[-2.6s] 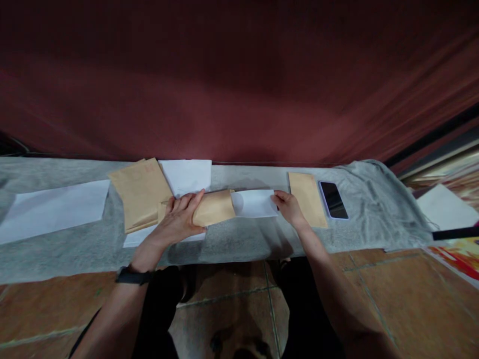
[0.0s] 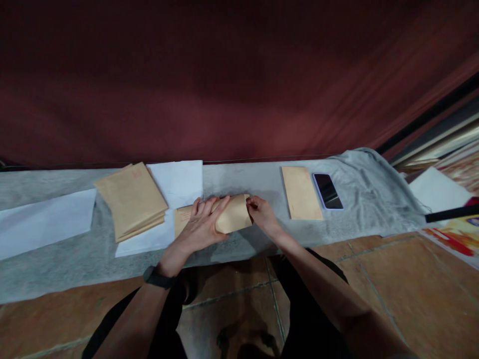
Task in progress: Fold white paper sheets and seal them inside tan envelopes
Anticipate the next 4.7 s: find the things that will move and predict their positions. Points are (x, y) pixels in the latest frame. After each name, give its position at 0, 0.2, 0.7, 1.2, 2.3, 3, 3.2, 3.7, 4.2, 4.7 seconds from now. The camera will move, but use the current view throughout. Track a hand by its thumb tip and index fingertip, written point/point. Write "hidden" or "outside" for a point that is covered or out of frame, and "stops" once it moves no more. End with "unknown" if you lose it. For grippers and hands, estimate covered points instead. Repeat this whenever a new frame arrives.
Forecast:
tan envelope: (221, 215) (222, 215) (222, 214) (223, 200) (230, 192) (234, 197) stops
left hand: (227, 233)/(228, 197) (227, 233)/(229, 198) (227, 230)/(229, 197) (227, 216)/(217, 188) (218, 215)/(220, 202) (219, 226)/(227, 212) (217, 225)/(227, 214) (218, 223)/(226, 216) (235, 205)/(241, 192) (244, 184)/(249, 173)
right hand: (247, 207)/(245, 208) (247, 207)/(245, 207) (245, 206)/(243, 208) (250, 198)/(249, 201) (252, 212)/(249, 209) (250, 217)/(248, 201) (249, 217)/(243, 203) (245, 218)/(238, 211) (239, 214)/(233, 201) (240, 210)/(237, 202)

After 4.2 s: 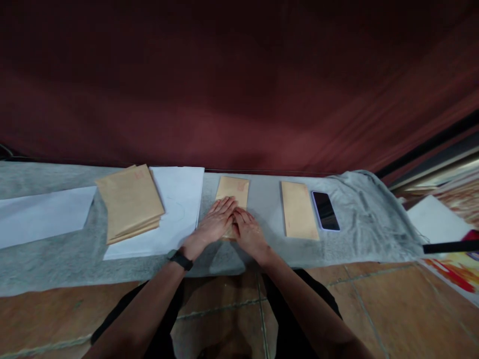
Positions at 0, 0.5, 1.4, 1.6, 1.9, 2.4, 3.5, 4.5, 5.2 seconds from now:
left hand: (232, 216)/(239, 203) (243, 195)/(249, 184) (241, 239)/(244, 223) (245, 248)/(245, 229) (244, 262)/(244, 234) (247, 269)/(246, 236) (240, 276)/(245, 246) (245, 273)/(248, 242) (247, 274)/(249, 244)
right hand: (235, 226)/(231, 212) (237, 222)/(234, 213) (236, 214)/(230, 208) (234, 211)/(232, 200) (236, 200)/(239, 187) (234, 201)/(239, 188) (218, 207)/(216, 195) (233, 203)/(239, 191) (233, 218)/(235, 203)

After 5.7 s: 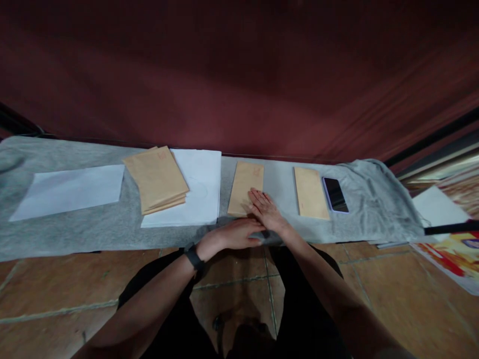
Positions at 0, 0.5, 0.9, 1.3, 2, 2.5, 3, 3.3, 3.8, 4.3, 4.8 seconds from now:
left hand: (260, 241)/(268, 233) (232, 197)/(233, 185) (232, 199)/(234, 183) (234, 204)/(234, 188) (239, 204)/(243, 191) (238, 201)/(243, 190) (252, 198)/(255, 191) (258, 200)/(260, 190) (260, 213)/(267, 199) (265, 223)/(268, 209) (267, 233)/(267, 216)
right hand: (250, 208)/(248, 193) (245, 215)/(245, 198) (248, 212)/(244, 200) (252, 197)/(250, 185) (251, 189)/(253, 178) (248, 202)/(249, 187) (246, 221)/(243, 207) (256, 212)/(251, 221) (261, 212)/(260, 224) (264, 192)/(259, 197) (255, 201)/(251, 190)

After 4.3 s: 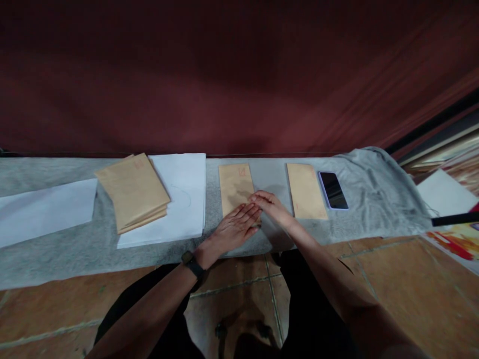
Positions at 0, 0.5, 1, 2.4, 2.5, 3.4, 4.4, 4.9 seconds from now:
left hand: (257, 230)/(260, 214) (259, 241)/(258, 222) (256, 247)/(257, 228) (234, 226)/(246, 214) (235, 224)/(245, 211) (233, 219)/(232, 203) unknown
right hand: (252, 198)/(248, 203) (245, 207)/(240, 194) (244, 214)/(239, 198) (251, 220)/(240, 208) (248, 220)/(240, 207) (252, 215)/(248, 200) (256, 215)/(251, 199) (245, 221)/(243, 200)

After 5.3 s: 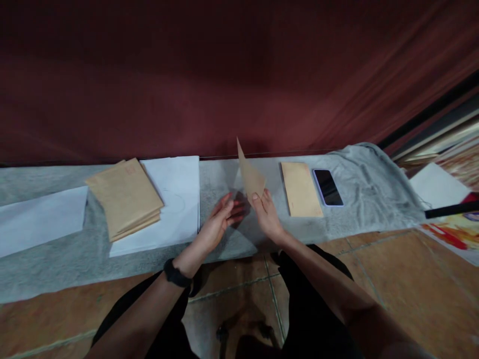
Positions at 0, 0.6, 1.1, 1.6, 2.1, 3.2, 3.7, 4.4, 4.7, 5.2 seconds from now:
tan envelope: (251, 177) (235, 192) (236, 197) stops
left hand: (234, 203)/(234, 195) (235, 221)/(234, 211) (224, 217)/(219, 200) (255, 234)/(258, 218) (260, 249)/(258, 223) (243, 220)/(249, 217) (248, 202)/(249, 190) (251, 188)/(252, 176) (251, 200)/(253, 185) (253, 217)/(254, 202)
right hand: (253, 197)/(245, 189) (258, 198)/(255, 189) (245, 203)/(241, 192) (244, 187)/(244, 175) (241, 190)/(243, 177) (239, 223)/(234, 205) (233, 251)/(225, 229) (239, 231)/(236, 239) (242, 229)/(241, 238) unknown

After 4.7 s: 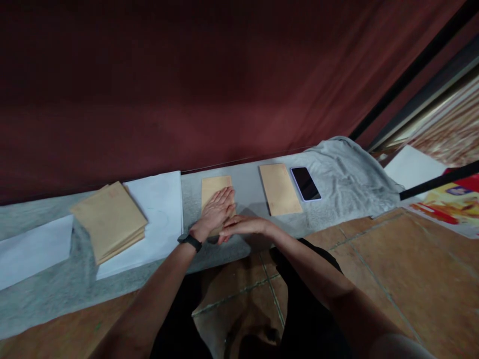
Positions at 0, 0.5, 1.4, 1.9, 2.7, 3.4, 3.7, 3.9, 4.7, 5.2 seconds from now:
left hand: (233, 206)/(234, 192) (235, 222)/(237, 208) (245, 253)/(243, 229) (244, 263)/(245, 235) (241, 268)/(243, 240) (227, 235)/(219, 213) (226, 234)/(215, 213) (225, 235)/(213, 213) (231, 210)/(231, 197) (231, 198)/(231, 187)

